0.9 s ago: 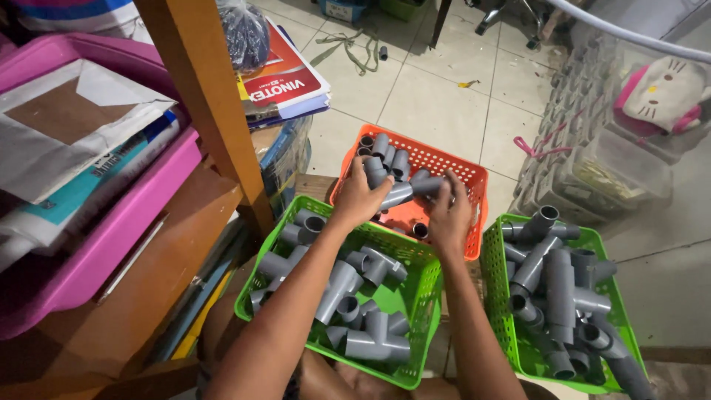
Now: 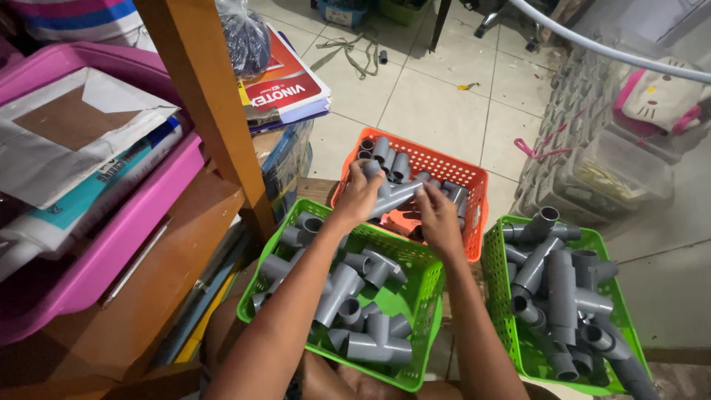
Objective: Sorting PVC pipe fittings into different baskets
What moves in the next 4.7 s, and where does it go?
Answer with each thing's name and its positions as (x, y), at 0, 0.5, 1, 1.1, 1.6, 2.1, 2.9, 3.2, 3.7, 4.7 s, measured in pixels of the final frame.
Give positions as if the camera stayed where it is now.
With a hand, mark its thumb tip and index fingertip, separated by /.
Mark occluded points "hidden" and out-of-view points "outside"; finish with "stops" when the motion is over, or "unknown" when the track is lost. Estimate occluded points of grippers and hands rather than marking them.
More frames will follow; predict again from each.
grey PVC tee fitting: (388, 197) (391, 186) (391, 178) (389, 178) (386, 180) (382, 178) (386, 176) (389, 178) (393, 190) (438, 172)
short grey PVC pipe piece: hidden (442, 197) (442, 197) (442, 197) (446, 193) (446, 194) (415, 189) (417, 196) (411, 212) hidden
short grey PVC pipe piece: (413, 188) (403, 162) (380, 157) (370, 159) (366, 161) (359, 160) (358, 157) (363, 158) (376, 167) (439, 142)
left hand: (383, 172)/(367, 164) (381, 177)/(363, 167) (404, 190)/(377, 145) (399, 186)/(369, 155) (388, 187)/(359, 160) (386, 184)/(358, 163) (392, 180)/(357, 157) (390, 180)/(365, 158) (395, 175)/(376, 165) (389, 195)/(384, 190)
right hand: (414, 191)/(410, 176) (381, 219)/(416, 173) (408, 210)/(407, 173) (412, 201)/(411, 177) (429, 200)/(452, 187) (428, 197)/(453, 181) (424, 190)/(419, 175) (419, 191)/(407, 185) (410, 189)/(400, 205) (450, 182)/(434, 190)

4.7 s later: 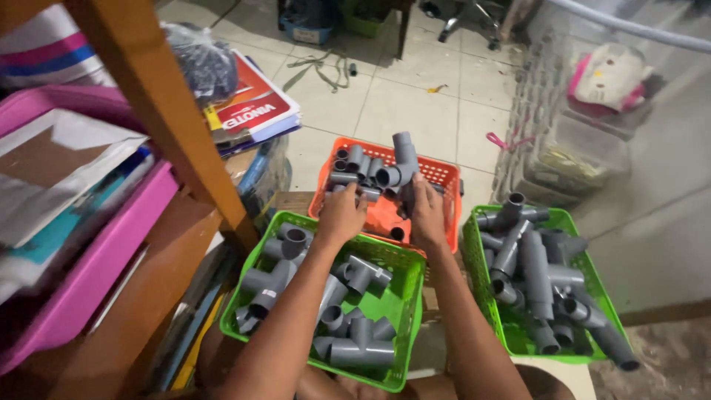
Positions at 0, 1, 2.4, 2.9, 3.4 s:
grey PVC tee fitting: (404, 170) (648, 274) (585, 283) stops
grey PVC tee fitting: (368, 273) (368, 273) (368, 273) (357, 282) (379, 201)
left hand: (363, 197)/(358, 194) (369, 205)/(362, 204) (368, 205)/(362, 206) (363, 199)/(361, 206) (364, 181)/(363, 215)
right hand: (418, 178)/(404, 188) (635, 287)/(666, 285) (375, 299)/(354, 276) (362, 301)/(353, 264) (385, 215)/(387, 195)

